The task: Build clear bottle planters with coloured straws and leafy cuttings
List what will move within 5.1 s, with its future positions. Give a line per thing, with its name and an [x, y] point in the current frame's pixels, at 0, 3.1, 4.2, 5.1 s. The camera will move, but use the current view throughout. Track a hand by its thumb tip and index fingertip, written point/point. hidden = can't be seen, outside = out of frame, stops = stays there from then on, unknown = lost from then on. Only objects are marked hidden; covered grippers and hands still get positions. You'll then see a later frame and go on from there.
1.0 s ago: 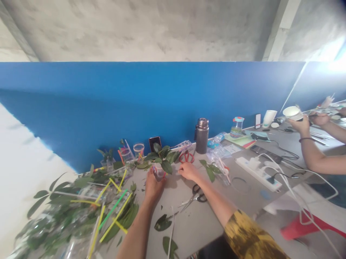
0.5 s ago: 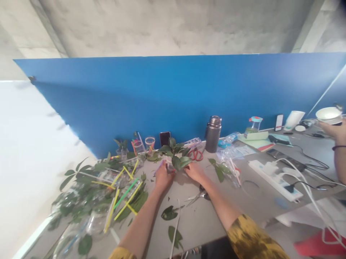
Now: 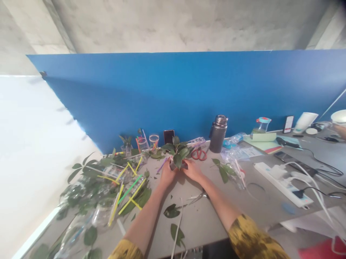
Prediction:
clear bottle planter with leafy cuttings: [176, 159] [183, 152] [188, 146] [189, 146]
clear plastic bag of straws: [196, 142] [209, 158] [207, 153] [188, 195]
left hand: [178, 166]/[176, 157] [187, 162]/[179, 153] [186, 161]/[183, 154] [181, 192]/[185, 188]
right hand: [182, 168]/[179, 163] [202, 152]/[211, 151] [205, 159]/[209, 149] [192, 179]/[191, 178]

